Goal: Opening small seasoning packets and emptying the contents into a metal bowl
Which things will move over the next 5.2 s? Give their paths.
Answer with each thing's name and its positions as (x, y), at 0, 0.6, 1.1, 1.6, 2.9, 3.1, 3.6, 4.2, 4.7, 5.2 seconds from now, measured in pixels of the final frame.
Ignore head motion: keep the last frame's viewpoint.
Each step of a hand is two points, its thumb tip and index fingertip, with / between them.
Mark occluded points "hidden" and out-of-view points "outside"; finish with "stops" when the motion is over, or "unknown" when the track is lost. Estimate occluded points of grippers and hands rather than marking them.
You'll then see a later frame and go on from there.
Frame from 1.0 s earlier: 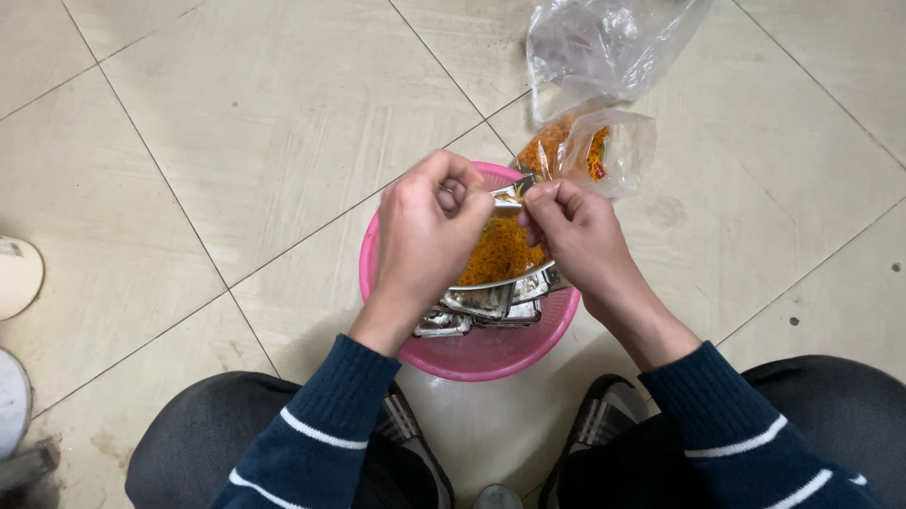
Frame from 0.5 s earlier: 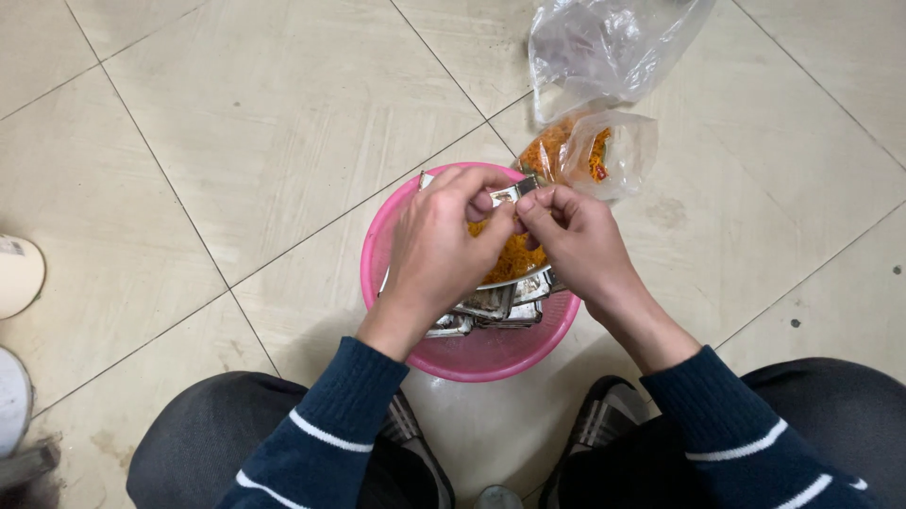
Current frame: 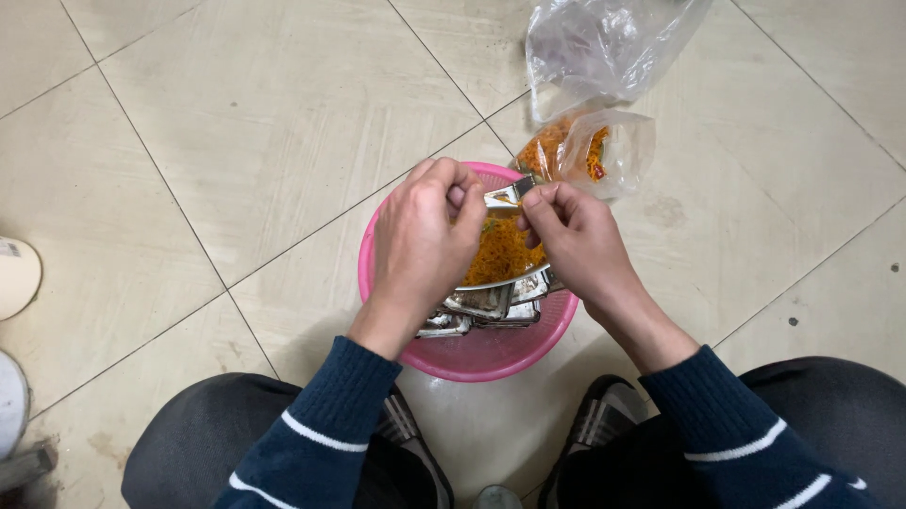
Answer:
left hand: (475, 197)/(475, 202) (486, 223)/(489, 231) (491, 234)/(486, 244) (499, 222)/(504, 214) (491, 207)/(496, 205) (498, 210)/(502, 212) (502, 212)/(505, 216) (502, 208)/(510, 205) (499, 209)/(503, 207) (488, 215)/(489, 219)
right hand: (526, 195)/(517, 215) (526, 201)/(517, 212) (524, 202)/(517, 211) (512, 207)/(507, 216) (535, 194)/(520, 208) (525, 194)/(510, 212) (525, 191)/(509, 214) (520, 195)/(506, 210) (535, 192)/(524, 203) (525, 194)/(515, 215)

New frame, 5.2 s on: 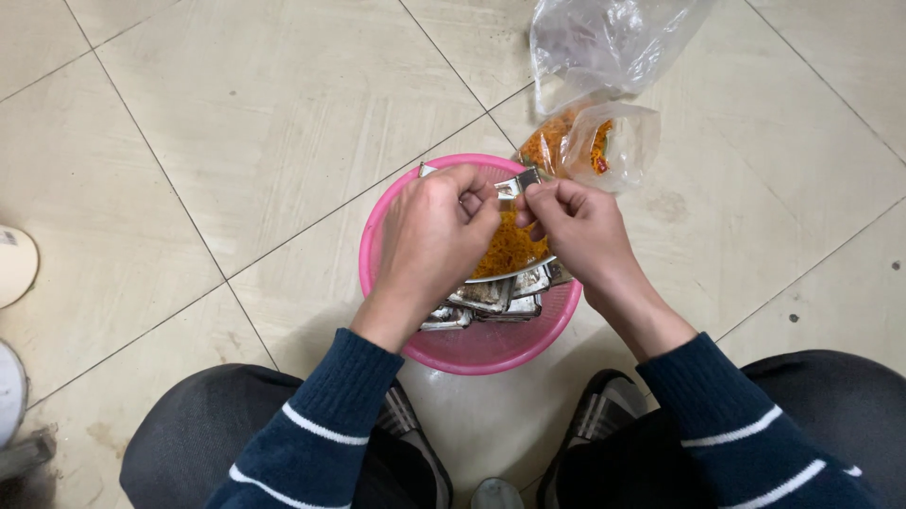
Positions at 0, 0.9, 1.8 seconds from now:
small orange food piece: (521, 201) hidden (507, 215)
left hand: (491, 210)/(492, 213) (482, 215)/(480, 224) (497, 205)/(509, 197)
right hand: (528, 189)/(518, 210) (516, 209)/(529, 198) (522, 208)/(499, 198)

